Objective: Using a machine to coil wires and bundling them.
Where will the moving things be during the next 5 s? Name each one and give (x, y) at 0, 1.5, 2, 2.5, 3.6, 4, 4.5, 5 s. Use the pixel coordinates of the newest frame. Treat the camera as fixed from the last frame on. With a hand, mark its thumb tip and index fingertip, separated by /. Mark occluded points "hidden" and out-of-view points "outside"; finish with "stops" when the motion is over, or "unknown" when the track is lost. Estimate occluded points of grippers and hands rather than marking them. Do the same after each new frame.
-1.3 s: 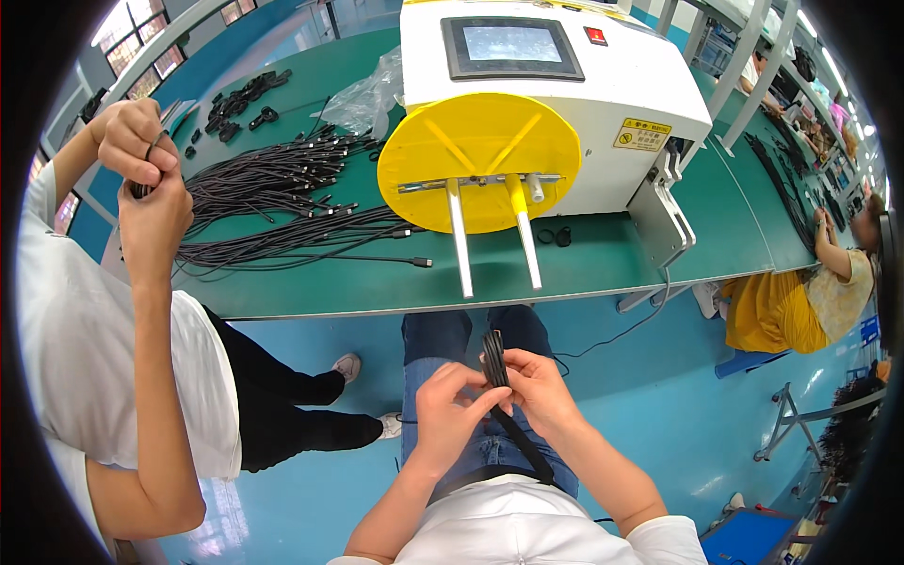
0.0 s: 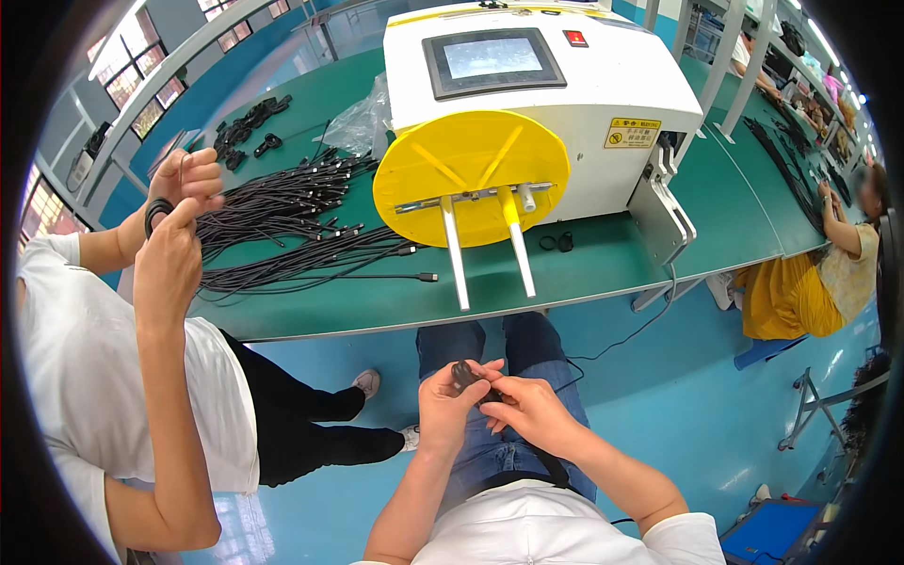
coiled black cable: (473, 381) (428, 391) (396, 391) (389, 390) (245, 275) (239, 281) (271, 296) (287, 308)
left hand: (485, 386)/(484, 373) (396, 371)/(434, 342) (349, 363)/(403, 346) (353, 361)/(398, 369) (227, 276)/(251, 246) (206, 295)/(236, 253) (250, 291)/(269, 266) (266, 297)/(291, 278)
right hand: (484, 412)/(474, 377) (447, 412)/(447, 371) (465, 398)/(467, 362) (465, 395)/(463, 363) (436, 282)/(436, 258) (421, 291)/(424, 270) (325, 340)/(302, 320) (316, 343)/(301, 326)

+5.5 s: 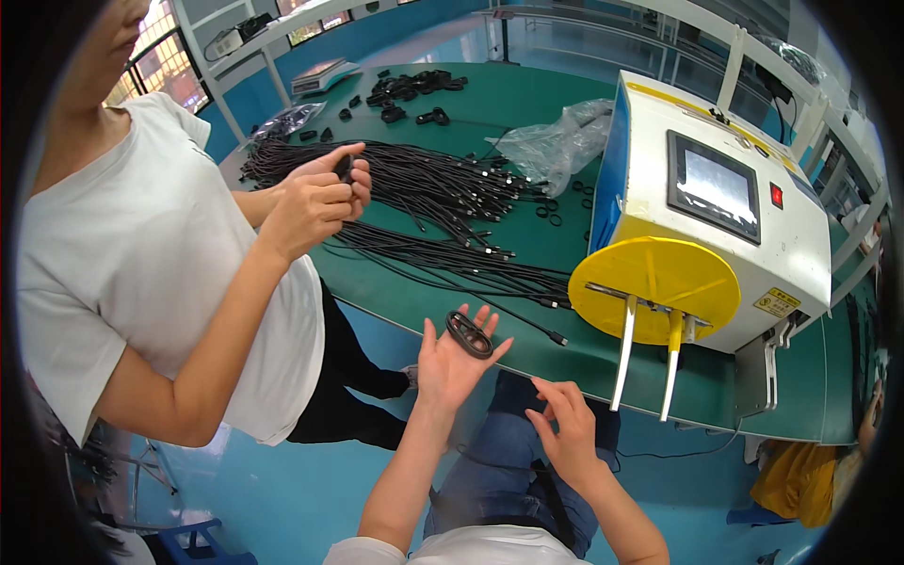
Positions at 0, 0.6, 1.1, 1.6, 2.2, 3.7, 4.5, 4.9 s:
coiled black cable: (469, 335) (430, 315) (429, 296) (424, 294) (385, 283) hidden hidden hidden
black USB cable: hidden hidden hidden hidden (445, 288) (750, 330) (723, 314) (712, 312)
left hand: (433, 317)/(470, 305) (421, 314)/(438, 303) (415, 306)/(418, 296) (418, 310)/(404, 291) (384, 300)/(372, 269) (763, 329)/(764, 323) (702, 324)/(703, 318) (682, 323)/(681, 319)
right hand: (530, 414)/(533, 382) (529, 427)/(531, 394) (526, 419)/(526, 393) (510, 304)/(507, 291) (483, 315)/(493, 320) (753, 365)/(758, 362) (753, 339)/(755, 336) (753, 341)/(757, 336)

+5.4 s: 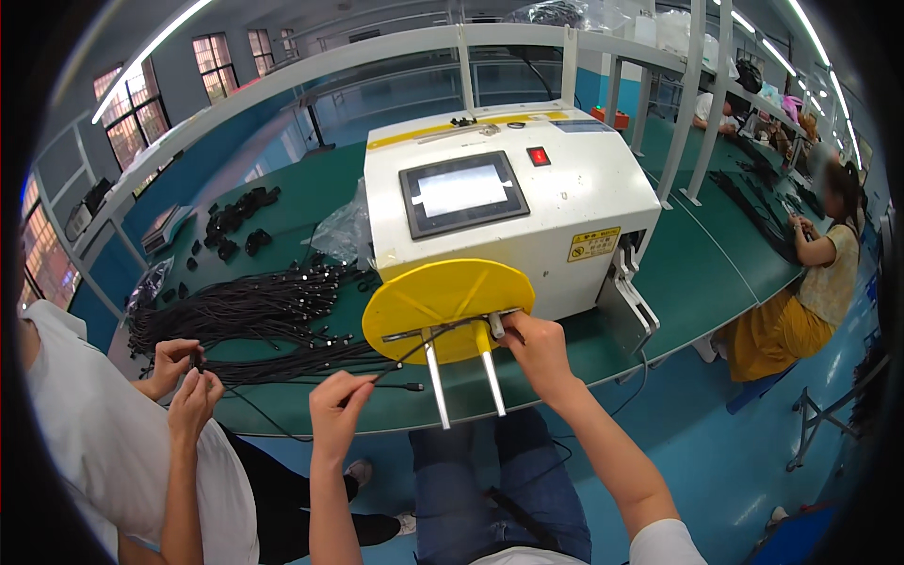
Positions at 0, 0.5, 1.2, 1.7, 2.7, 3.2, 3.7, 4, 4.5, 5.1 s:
black USB cable: (407, 355) (387, 356) (376, 352) (372, 358) (442, 370) (452, 379) (426, 394) (416, 399) stops
left hand: (369, 385)/(371, 380) (351, 382)/(354, 378) (343, 375)/(346, 369) (344, 378)/(346, 367) (434, 419)/(445, 394) (441, 426)/(446, 415) (422, 437)/(401, 402) (403, 443)/(392, 431) (400, 445)/(390, 433) (406, 440)/(387, 426)
right hand: (502, 331)/(501, 322) (528, 332)/(524, 326) (524, 344)/(518, 338) (518, 352)/(510, 344) (525, 370)/(517, 360) (526, 371)/(518, 361) (457, 423)/(447, 413) (436, 429)/(422, 426) stops

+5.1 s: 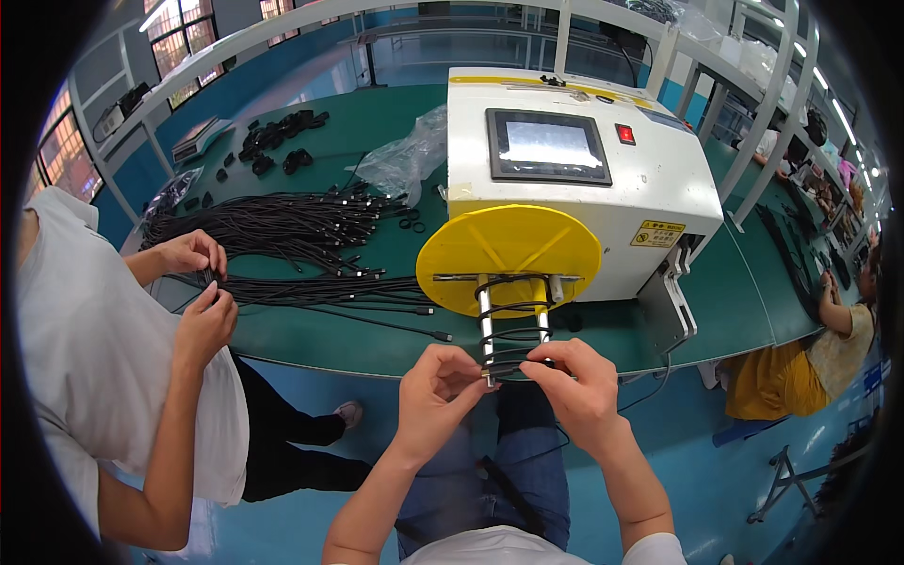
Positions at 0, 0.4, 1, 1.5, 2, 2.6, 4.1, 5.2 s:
black USB cable: (513, 339) (522, 338) (604, 323) (624, 333) (626, 326) (628, 323) (634, 334) (590, 412)
left hand: (486, 386)/(469, 365) (489, 391)/(479, 365) (580, 351)/(607, 270) (599, 346)/(619, 274) (613, 352)/(634, 272) (623, 349)/(642, 265) (626, 345)/(643, 302) (609, 432)/(604, 410)
right hand: (537, 375)/(530, 368) (548, 377)/(540, 367) (602, 358)/(603, 345) (658, 332)/(661, 321) (631, 293)/(638, 280) (619, 291)/(618, 282) (628, 337)/(627, 322) (625, 340)/(626, 328)

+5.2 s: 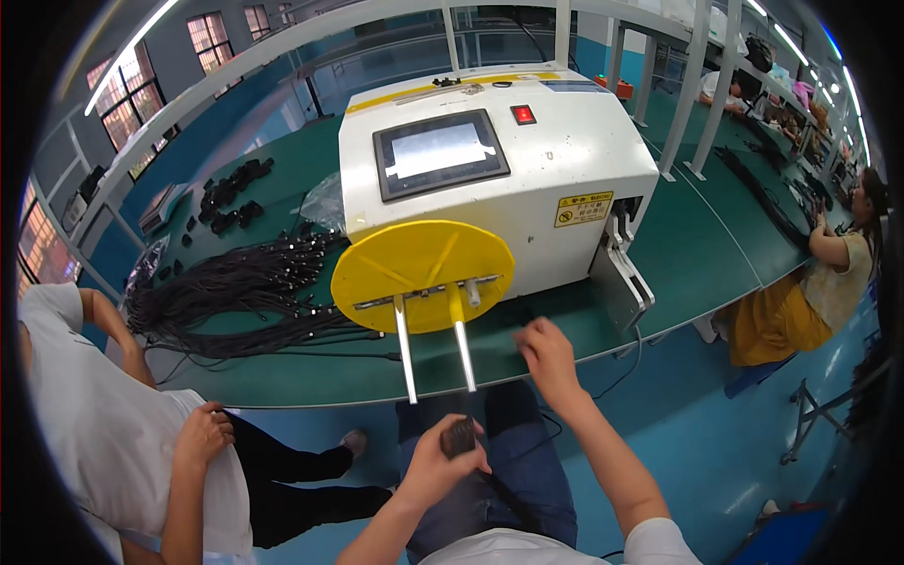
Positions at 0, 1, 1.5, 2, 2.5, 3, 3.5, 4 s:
black USB cable: (458, 438) (415, 438) (421, 437) (407, 436) (409, 454) (420, 451) (421, 452) (428, 448)
small black cable tie: hidden (433, 421) (441, 429) (410, 456) (422, 471) hidden hidden hidden
left hand: (483, 457)/(477, 434) (424, 452)/(439, 434) (426, 449)/(414, 430) (422, 448)/(406, 431) (425, 462)/(406, 445) (427, 466)/(408, 445) (415, 469)/(408, 453) (413, 454)/(399, 448)
right hand: (522, 350)/(518, 339) (433, 414)/(435, 418) (447, 434)/(431, 425) (427, 470)/(407, 451) (426, 473)/(423, 462) (420, 466)/(422, 451) (429, 459)/(427, 451) (432, 449)/(435, 446)

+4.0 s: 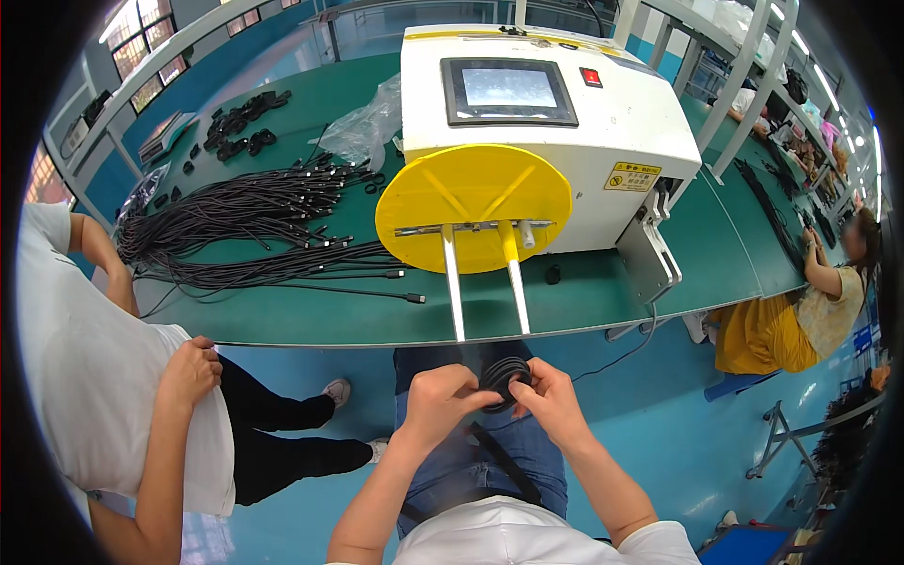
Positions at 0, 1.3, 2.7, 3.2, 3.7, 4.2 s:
black USB cable: (504, 381) (491, 391) (483, 405) stops
left hand: (486, 389)/(469, 381) (467, 388)/(475, 362) (473, 404)/(482, 379) (475, 412)/(480, 379) (464, 409)/(470, 381) (453, 405)/(476, 381)
right hand: (510, 383)/(512, 380) (508, 383)/(496, 364) (493, 403)/(486, 384) (491, 402)/(483, 382) (512, 411)/(482, 379) (511, 400)/(499, 380)

